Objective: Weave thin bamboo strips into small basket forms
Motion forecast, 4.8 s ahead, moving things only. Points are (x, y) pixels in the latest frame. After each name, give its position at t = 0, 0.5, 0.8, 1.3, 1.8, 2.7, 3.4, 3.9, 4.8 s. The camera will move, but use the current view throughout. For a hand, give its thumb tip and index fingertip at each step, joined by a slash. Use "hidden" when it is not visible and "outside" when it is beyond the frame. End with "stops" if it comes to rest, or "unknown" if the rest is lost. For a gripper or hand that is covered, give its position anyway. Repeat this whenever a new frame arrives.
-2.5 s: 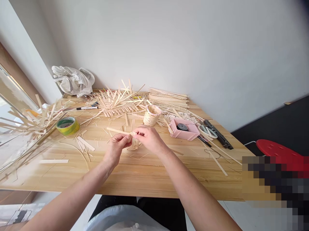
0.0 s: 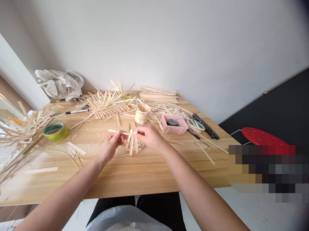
unfinished bamboo basket with upright spokes: (134, 144) (134, 144) (135, 145) (135, 145) (135, 145) (138, 145) (137, 148) (137, 151) (138, 152)
long thin bamboo strip: (125, 133) (125, 133) (126, 134) (126, 134) (125, 135) (129, 133) (127, 135) (126, 138) (127, 140)
left hand: (122, 131)/(128, 135) (128, 133)/(128, 134) (132, 138)/(130, 135) (133, 135)/(133, 136) (130, 132)/(131, 137) (130, 143)/(132, 143) (134, 140)/(134, 142) (136, 144)/(135, 145) (141, 148)/(141, 149)
right hand: (134, 135)/(135, 138) (135, 135)/(136, 139) (136, 135)/(137, 139) (136, 136)/(138, 139) (135, 135)/(138, 138) (137, 135)/(139, 138) (135, 137)/(141, 141) (135, 139)/(140, 142) (137, 144)/(141, 142)

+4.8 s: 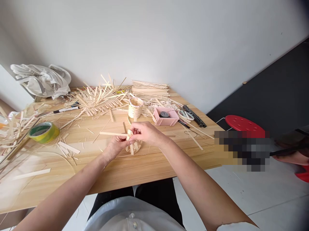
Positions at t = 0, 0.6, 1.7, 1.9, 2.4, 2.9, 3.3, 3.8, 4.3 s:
left hand: (135, 142)/(135, 142) (137, 140)/(135, 144) (136, 140)/(128, 148) (137, 140)/(128, 147) (137, 143)/(135, 141) (139, 141)/(137, 145) (140, 141)/(137, 146) (138, 140)/(137, 144) (139, 142)/(137, 147)
right hand: (131, 137)/(134, 136) (136, 136)/(139, 142) (134, 135)/(135, 140) (133, 137)/(138, 141) (134, 138)/(138, 140) (134, 136)/(132, 133) (138, 133)/(136, 138) (139, 137)/(133, 136) (127, 144)/(132, 138)

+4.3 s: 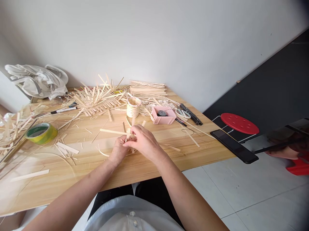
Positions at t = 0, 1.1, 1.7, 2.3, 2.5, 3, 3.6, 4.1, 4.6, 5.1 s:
unfinished bamboo basket with upright spokes: (132, 146) (133, 143) (133, 143) (133, 142) (133, 140) stops
long thin bamboo strip: (121, 133) (127, 131) (128, 130) (123, 129) (125, 126) (147, 116) (142, 134) (136, 129) (131, 130) (130, 134)
left hand: (137, 141)/(135, 145) (123, 132)/(127, 127) (124, 127)/(126, 129) (136, 142)/(133, 142) (138, 139)/(135, 141) (137, 137)/(137, 138) (135, 137)/(135, 136) (134, 137)/(133, 138) (134, 138)/(134, 138) (132, 136)/(134, 139)
right hand: (125, 143)/(130, 137) (130, 136)/(136, 138) (131, 136)/(134, 137) (133, 134)/(136, 137) (132, 134)/(135, 135) (155, 125)/(147, 127) (151, 142)/(146, 141) (142, 136)/(138, 137) (139, 135)/(135, 134) (139, 137)/(135, 138)

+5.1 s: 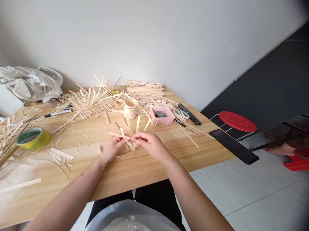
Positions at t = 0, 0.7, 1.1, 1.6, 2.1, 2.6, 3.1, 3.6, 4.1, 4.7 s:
unfinished bamboo basket with upright spokes: (131, 142) (131, 139) (132, 137) (136, 139) (135, 141) (135, 141) (136, 140) (136, 141) (139, 140) (140, 140)
long thin bamboo strip: (127, 137) (126, 139) (127, 140) (130, 135) (127, 138) (127, 137) (127, 135) (129, 136) (131, 133) (133, 133)
left hand: (129, 139)/(131, 142) (132, 139)/(133, 142) (131, 140)/(133, 142) (133, 144)/(134, 140) (135, 141)/(136, 144) (138, 142)/(138, 144) (139, 140)/(138, 146) (141, 143)/(140, 147) (122, 139)/(126, 130) (130, 133)/(129, 130)
right hand: (136, 141)/(131, 142) (136, 144)/(128, 140) (134, 148)/(129, 143) (139, 137)/(141, 143) (137, 137)/(141, 142) (137, 139)/(140, 142) (137, 137)/(139, 143) (137, 137)/(143, 143) (139, 136)/(147, 141) (139, 136)/(146, 140)

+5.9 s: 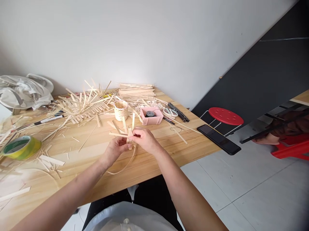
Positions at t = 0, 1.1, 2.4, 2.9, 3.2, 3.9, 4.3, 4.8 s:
left hand: (132, 144)/(131, 141) (135, 141)/(135, 145) (133, 142)/(132, 143) (134, 143)/(134, 141) (131, 141)/(132, 141) (132, 139)/(132, 140) stops
right hand: (130, 137)/(136, 141) (141, 141)/(140, 142) (132, 139)/(134, 143) (133, 139)/(136, 144) (134, 139)/(139, 145) (136, 138)/(141, 141) stops

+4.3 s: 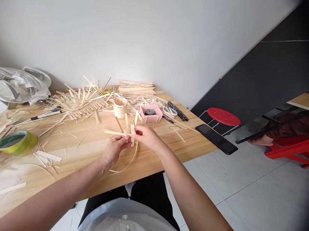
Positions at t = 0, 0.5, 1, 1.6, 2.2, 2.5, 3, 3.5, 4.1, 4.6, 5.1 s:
left hand: (131, 136)/(131, 138) (131, 135)/(131, 137) (132, 135)/(132, 136) (135, 137)/(135, 138) (123, 143)/(124, 141) (113, 132)/(113, 126) (117, 130)/(115, 131) (118, 131)/(116, 131) (124, 133)/(128, 134) (120, 133)/(122, 127) (120, 131)/(121, 133)

